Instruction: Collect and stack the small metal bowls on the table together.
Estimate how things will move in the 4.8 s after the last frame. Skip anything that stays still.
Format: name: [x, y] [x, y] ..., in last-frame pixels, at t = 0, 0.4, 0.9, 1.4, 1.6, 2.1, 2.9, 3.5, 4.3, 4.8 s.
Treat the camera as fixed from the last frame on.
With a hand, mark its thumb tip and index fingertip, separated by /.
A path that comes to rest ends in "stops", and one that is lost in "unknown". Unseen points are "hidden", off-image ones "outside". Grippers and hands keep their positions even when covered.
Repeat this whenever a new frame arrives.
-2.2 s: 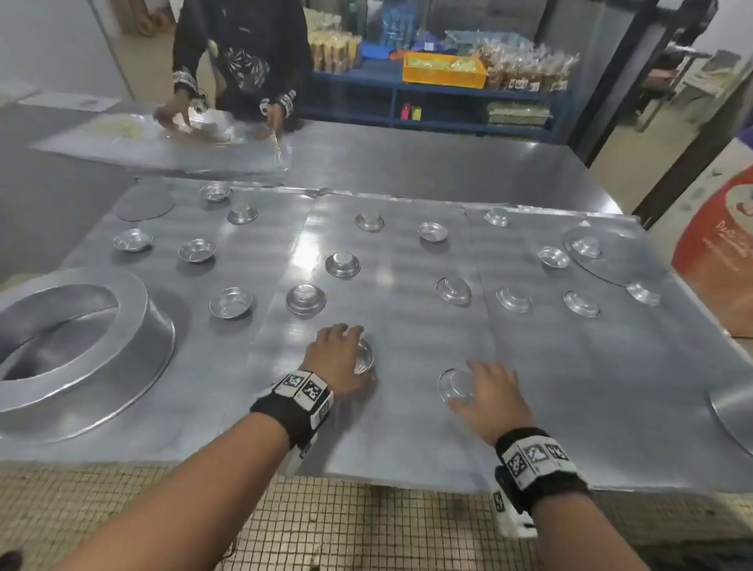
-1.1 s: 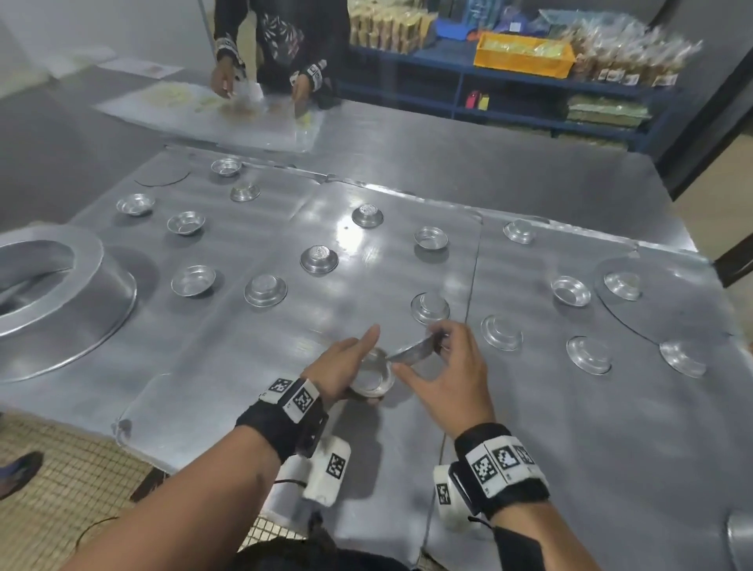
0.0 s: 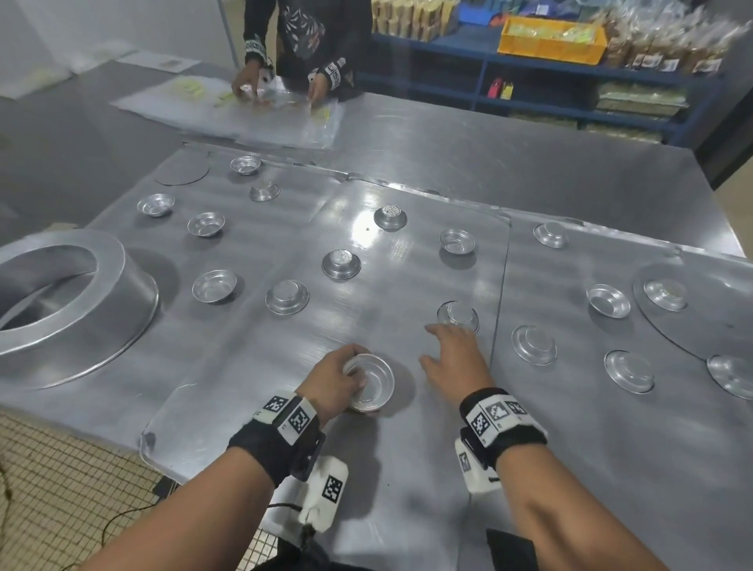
small metal bowl: [458, 316] [453, 315] [430, 314] [373, 360] [375, 365] [393, 379] [417, 377] [407, 386] hidden hidden
small metal bowl: [534, 345] [534, 345] [534, 345] [534, 345] [534, 345] [534, 345] [531, 341] [505, 349] [383, 367] [315, 360]
left hand: [363, 383]/[374, 367] [352, 382]/[370, 362] [345, 377]/[364, 362] [374, 336]/[378, 357] [380, 370]/[382, 359] [393, 378]/[398, 366] [415, 377]/[419, 366] [412, 387]/[415, 374] [388, 368]/[388, 362] [320, 361]/[323, 349]
right hand: [425, 357]/[426, 327] [444, 323]/[467, 308] [414, 326]/[441, 295] [359, 388]/[391, 349] [358, 397]/[391, 362] [392, 418]/[405, 356] [522, 353]/[541, 339] [484, 361]/[519, 332] [365, 399]/[399, 363] [300, 399]/[321, 341]

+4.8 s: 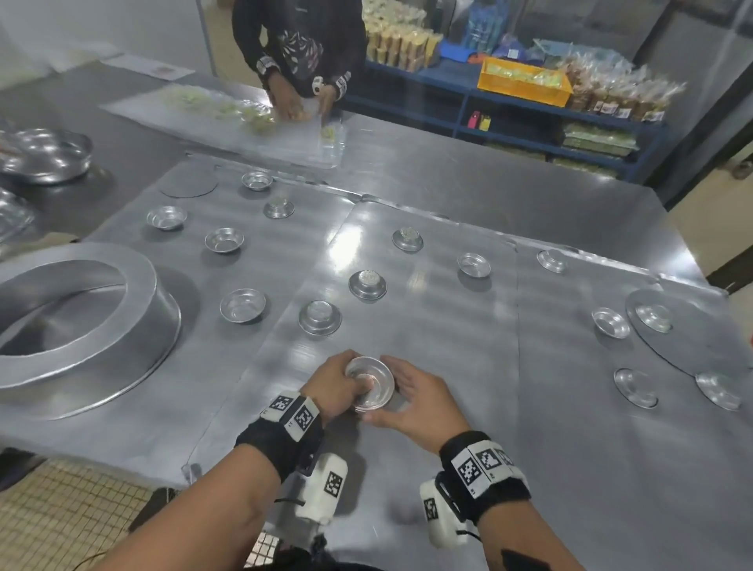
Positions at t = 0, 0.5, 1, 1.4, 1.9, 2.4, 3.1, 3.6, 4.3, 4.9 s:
small metal bowl: [368, 383] [274, 373] [225, 373] [230, 374] [242, 380] hidden hidden hidden hidden hidden
small metal bowl: [319, 317] [319, 317] [314, 317] [311, 319] [270, 344] [250, 364] [203, 371] [205, 364] [230, 366] hidden
small metal bowl: [244, 306] [244, 306] [244, 306] [244, 306] [244, 306] [244, 306] [244, 306] [237, 304] [245, 314] [304, 356]
left hand: [371, 383]/[371, 371] [285, 375]/[290, 363] [245, 375]/[252, 362] [250, 375]/[253, 363] [248, 327]/[269, 349] [248, 360]/[254, 354] [192, 363]/[195, 361] [190, 356]/[190, 353] [209, 329]/[224, 349] [310, 364]/[306, 353]
right hand: [364, 422]/[376, 363] [321, 347]/[329, 313] [302, 328]/[320, 317] [298, 333]/[312, 303] [258, 370]/[281, 324] [235, 402]/[257, 346] [233, 333]/[239, 307] [217, 322]/[248, 285] [224, 339]/[246, 294] [290, 386]/[298, 334]

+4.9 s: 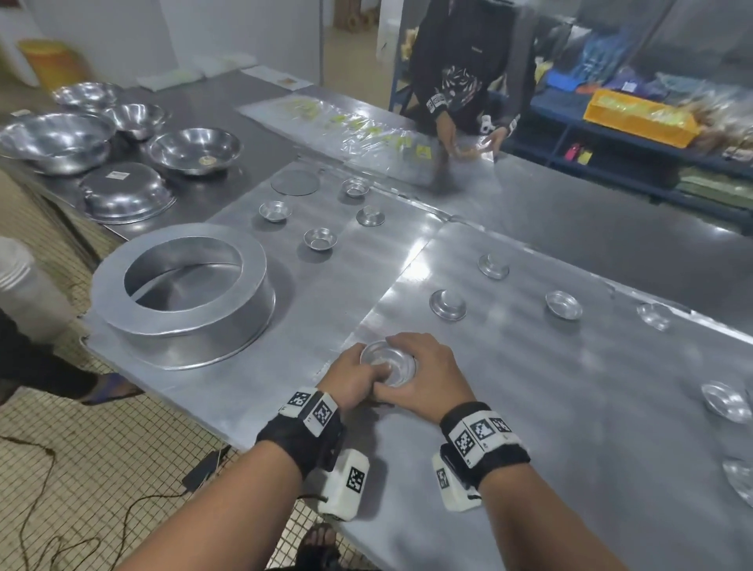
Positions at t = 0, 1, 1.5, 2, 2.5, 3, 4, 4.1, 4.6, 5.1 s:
small metal bowl: [388, 363] [396, 350] [396, 348] [427, 364] hidden hidden hidden hidden hidden hidden
small metal bowl: [447, 305] [445, 302] [446, 303] [465, 326] [515, 392] [612, 457] [701, 507] [697, 509] [706, 528] hidden
small metal bowl: [740, 480] [740, 480] [740, 480] [740, 480] [740, 480] [740, 480] [752, 479] outside outside [734, 551]
left hand: [393, 372]/[388, 360] [400, 353]/[393, 341] [399, 351]/[393, 340] [438, 346]/[430, 356] [526, 392]/[519, 398] [619, 460]/[598, 445] [715, 511]/[687, 492] [714, 514]/[685, 493] [739, 533]/[695, 513] [738, 547]/[704, 541]
right hand: [374, 390]/[386, 341] [439, 313]/[452, 296] [436, 312]/[457, 299] [445, 341]/[484, 316] [499, 415]/[544, 394] [618, 497]/[638, 452] [733, 488]/outside [738, 493]/outside outside outside

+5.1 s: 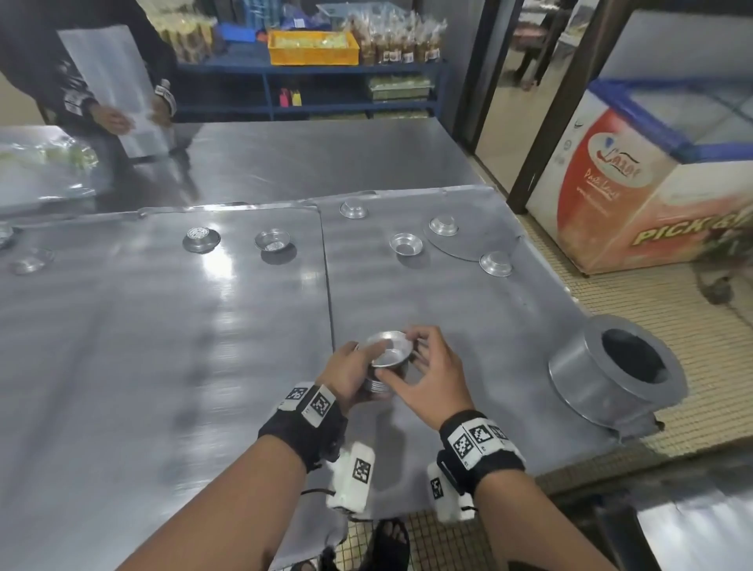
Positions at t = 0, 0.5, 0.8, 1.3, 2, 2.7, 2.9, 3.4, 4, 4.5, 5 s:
small metal bowl: [387, 350] [373, 373] [384, 361] [416, 326] [426, 319] [396, 335] [379, 350] hidden hidden hidden hidden
small metal bowl: [495, 264] [495, 264] [495, 264] [495, 264] [492, 263] [418, 295] [392, 316] [337, 346] [293, 369] [277, 390] [278, 394]
left hand: [389, 345]/[387, 354] [369, 374]/[375, 363] [379, 358]/[385, 347] [416, 321]/[414, 316] [430, 314]/[421, 310] [402, 307]/[399, 317] [376, 304]/[394, 325] [338, 351]/[337, 345] [277, 376]/[290, 357] [261, 397]/[275, 379] [275, 381]/[275, 372]
right hand: [378, 375]/[406, 339] [369, 407]/[386, 356] [395, 375]/[393, 340] [467, 298]/[468, 286] [484, 273]/[505, 260] [410, 313]/[429, 280] [389, 343]/[405, 304] [341, 372]/[342, 327] [311, 371]/[306, 362] [298, 390]/[302, 392] [293, 394]/[299, 393]

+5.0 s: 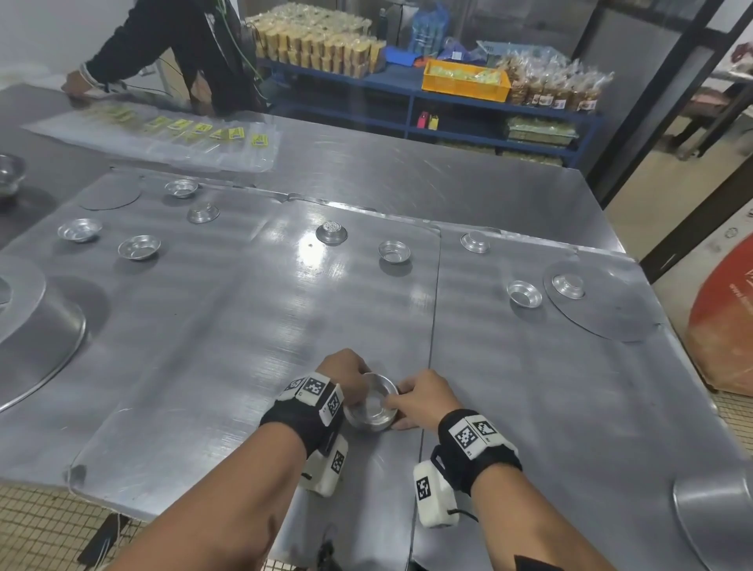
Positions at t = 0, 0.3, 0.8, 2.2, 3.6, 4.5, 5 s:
small metal bowl: [568, 286] [568, 286] [568, 286] [554, 290] [343, 331] [347, 302] [337, 300]
left hand: [372, 387]/[371, 378] [395, 362]/[397, 359] [512, 321]/[505, 314] [533, 315]/[520, 302] [334, 334]/[349, 319] [340, 297]/[346, 294] [331, 296]/[336, 292]
right hand: [385, 407]/[390, 407] [411, 387]/[412, 395] [538, 344]/[539, 350] [545, 298]/[567, 278] [352, 362]/[356, 316] [382, 271]/[397, 247] [372, 264]/[391, 246]

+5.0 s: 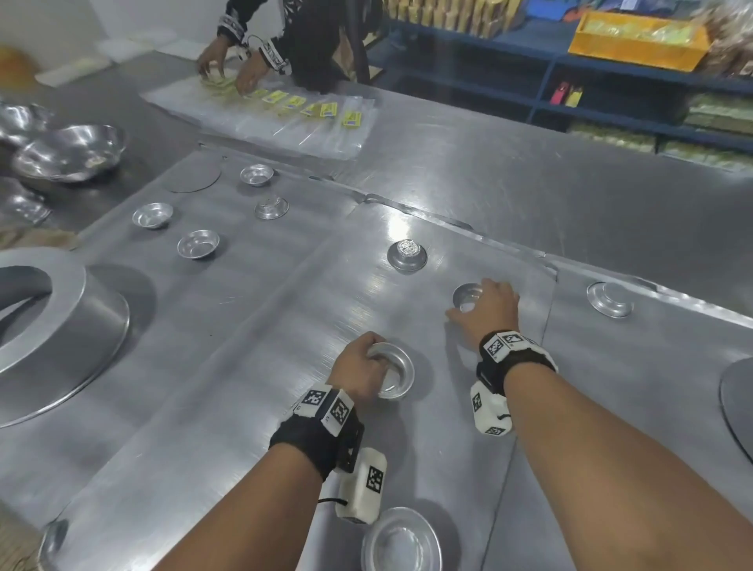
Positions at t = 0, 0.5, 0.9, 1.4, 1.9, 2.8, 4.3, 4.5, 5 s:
small metal bowl: [389, 370] [379, 397] hidden hidden hidden hidden hidden hidden hidden
small metal bowl: [469, 299] [429, 348] [398, 411] [397, 437] [446, 410] [461, 373] [356, 410] [312, 408] hidden
small metal bowl: [609, 299] [609, 299] [609, 299] [609, 299] [609, 299] [604, 298] [412, 362] [323, 385] [241, 378]
left hand: [382, 364]/[390, 357] [379, 364]/[384, 374] [389, 394]/[383, 406] [389, 448]/[400, 419] [446, 424]/[455, 390] [458, 383]/[470, 359] [358, 372]/[361, 393] [299, 352]/[325, 386] [233, 392]/[260, 366]
right hand: [450, 312]/[481, 289] [400, 378]/[431, 322] [367, 458]/[398, 376] [374, 506]/[400, 401] [523, 402]/[528, 378] [599, 302]/[620, 299] [379, 380]/[434, 351] [293, 411]/[349, 381] [200, 429]/[248, 377]

